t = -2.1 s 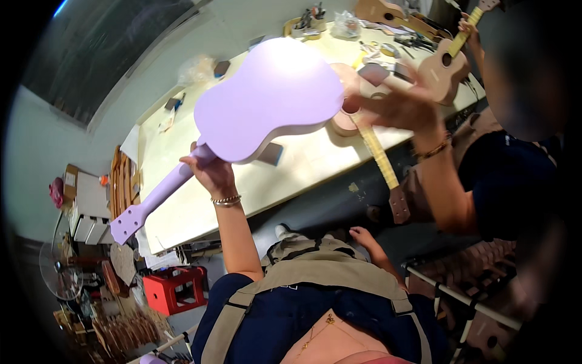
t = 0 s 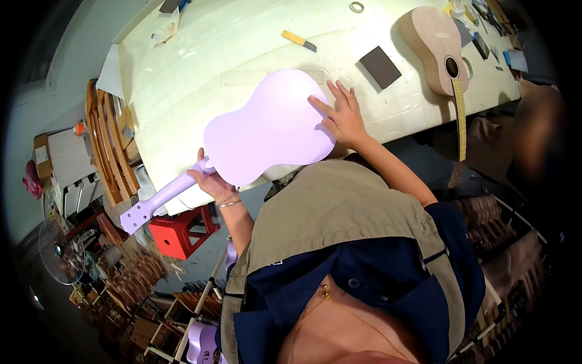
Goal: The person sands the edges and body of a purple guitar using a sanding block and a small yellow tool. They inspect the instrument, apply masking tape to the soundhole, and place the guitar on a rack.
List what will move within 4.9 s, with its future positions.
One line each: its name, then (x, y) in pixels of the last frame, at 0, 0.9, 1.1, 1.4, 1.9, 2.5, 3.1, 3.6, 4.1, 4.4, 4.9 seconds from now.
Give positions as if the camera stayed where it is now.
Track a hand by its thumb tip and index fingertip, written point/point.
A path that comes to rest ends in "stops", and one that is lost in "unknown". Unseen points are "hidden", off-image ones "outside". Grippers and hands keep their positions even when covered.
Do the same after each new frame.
purple ukulele: (264, 132) (247, 135) (253, 128) (256, 123) (252, 121) (243, 129) (251, 119) (255, 120) (255, 120) (264, 116) (275, 108)
clear plastic ruler: (259, 76) (267, 46) (272, 41) (273, 39) (267, 44) stops
left hand: (186, 172)/(202, 149) (177, 191)/(190, 165) (183, 183)/(198, 159) (185, 175)/(201, 154) (194, 163)/(205, 154) (196, 162)/(208, 151) (180, 161)/(195, 145) (172, 163)/(187, 144) (174, 164)/(191, 140) (172, 156)/(184, 129) (189, 159)/(183, 130)
right hand: (322, 120)/(312, 101) (302, 56)/(305, 40) (316, 47)/(318, 36) (322, 53)/(318, 46) (293, 111)/(285, 80) (277, 124)/(265, 90) (341, 72)/(317, 75) unknown

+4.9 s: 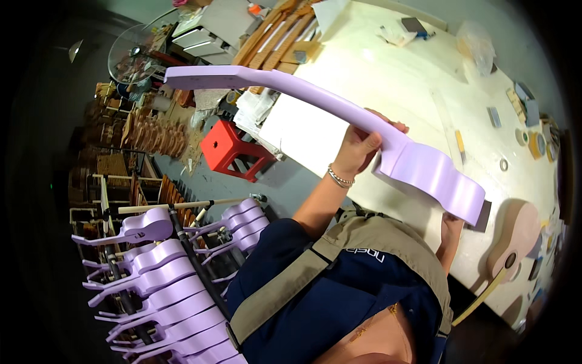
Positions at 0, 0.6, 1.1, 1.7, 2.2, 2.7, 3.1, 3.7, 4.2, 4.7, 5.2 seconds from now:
purple ukulele: (418, 168) (426, 167) (350, 133) (321, 122) (347, 61) (340, 66) stops
purple ukulele: hidden hidden hidden hidden hidden hidden (166, 292) (169, 278) (151, 256) (276, 205) (382, 193)
left hand: (376, 136)/(383, 116) (363, 118)/(372, 92) (354, 84)/(343, 68) (280, 72)/(266, 62) (276, 95)/(291, 88) (287, 105)/(301, 105) (175, 235)/(174, 234) (108, 283)/(101, 291) (102, 264)/(100, 267) (146, 220)/(155, 214) (280, 204)/(289, 164)
right hand: (443, 214)/(456, 195) (470, 197)/(458, 181) (449, 187)/(417, 185) (449, 191)/(422, 186) (444, 201)/(420, 194) (417, 191)/(395, 192) (356, 194)/(347, 199) unknown

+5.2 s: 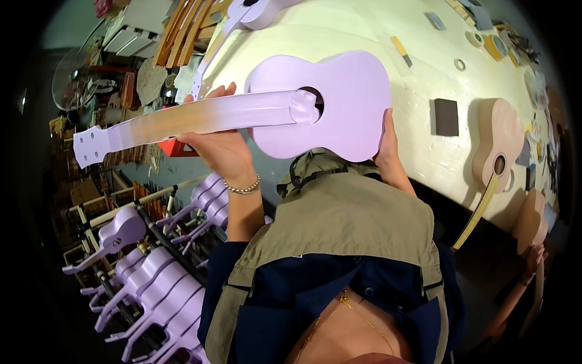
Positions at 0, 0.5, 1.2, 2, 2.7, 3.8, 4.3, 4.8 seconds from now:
purple ukulele: (311, 106) (301, 89) (321, 88) (333, 91) (338, 84) (350, 89) (352, 85) (356, 35)
left hand: (177, 134)/(188, 98) (186, 88)/(194, 76) (211, 73)/(217, 57) (276, 85)/(230, 41) (246, 79)/(229, 41) (294, 49)/(307, 37) outside outside
right hand: (390, 108)/(367, 101) (404, 102)/(369, 91) (416, 119)/(384, 105) (414, 119)/(386, 106) (382, 126)/(387, 110) (349, 133)/(356, 121) (347, 139)/(348, 126) (454, 76)/(458, 71)

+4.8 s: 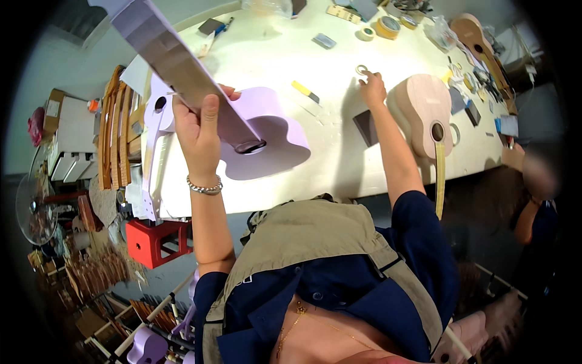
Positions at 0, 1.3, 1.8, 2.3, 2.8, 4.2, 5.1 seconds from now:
purple ukulele: (255, 135) (255, 146) (257, 145) (254, 147) (244, 146) stops
small roll of masking tape: (362, 71) (270, 118) (266, 130) (262, 143) (240, 150) (227, 133) (229, 130)
left hand: (212, 96)/(204, 79) (260, 112)/(261, 104) (263, 117)/(262, 108) (264, 119)/(264, 112) (290, 155)/(273, 116) (254, 126)/(241, 123) (252, 124)/(242, 120)
right hand: (360, 82)/(363, 75) (315, 114)/(300, 105) (293, 136)/(295, 123) (287, 144)/(292, 133) (286, 143)/(280, 139) (270, 132)/(268, 122) (273, 130)/(270, 122)

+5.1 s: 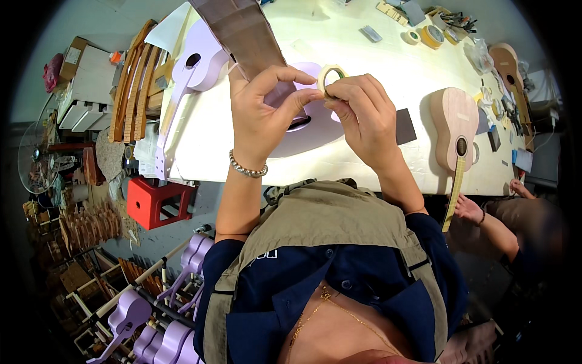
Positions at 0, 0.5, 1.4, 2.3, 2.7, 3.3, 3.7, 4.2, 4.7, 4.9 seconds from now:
purple ukulele: (302, 113) (303, 114) (306, 109) (309, 113) (299, 110) (305, 123) (305, 124) (238, 135) (238, 160) (229, 169)
small roll of masking tape: (333, 81) (334, 82) (334, 80) (359, 95) (350, 73) (318, 56) (325, 60) (371, 90) (376, 96) (376, 96)
left hand: (316, 90)/(308, 83) (319, 93)/(310, 87) (321, 96)/(307, 81) (321, 101)/(314, 99) (305, 96)/(295, 94) (308, 103)/(307, 77) (306, 105)/(300, 80) (175, 133)/(151, 129) (173, 198)/(177, 188) (191, 198)/(194, 191)
right hand: (330, 103)/(334, 93) (331, 105)/(335, 95) (332, 101)/(338, 91) (358, 81)/(359, 76) (326, 102)/(336, 63) (326, 90)/(319, 82) (316, 85)/(317, 61) (372, 98)/(373, 83) (336, 127)/(307, 132) (321, 167)/(289, 145)

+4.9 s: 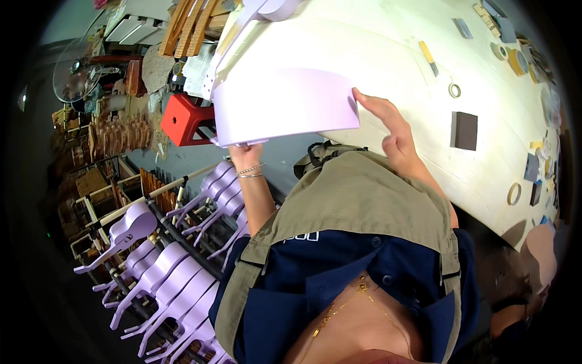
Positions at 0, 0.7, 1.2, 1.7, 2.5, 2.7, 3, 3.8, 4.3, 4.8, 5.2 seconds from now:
purple ukulele: (284, 105) (274, 120) (289, 103) (312, 95) (363, 74) (361, 74) (330, 67) (342, 71) stops
left hand: (232, 124)/(238, 118) (235, 125)/(244, 117) (237, 117)/(246, 109) (217, 111)/(210, 93) (343, 59)/(331, 25) (335, 53)/(330, 23) (235, 51)/(235, 39) (231, 74)/(240, 63) (223, 76)/(236, 63) (217, 83)/(234, 70) (218, 78)/(231, 63)
right hand: (390, 136)/(361, 100) (361, 173)/(328, 100) (348, 112)/(345, 49) (374, 111)/(387, 70) (380, 111)/(409, 60) (386, 101)/(415, 59) (423, 94)/(410, 80) (442, 102)/(412, 79) (428, 98)/(417, 77) (437, 91)/(419, 74) (444, 95)/(423, 79)

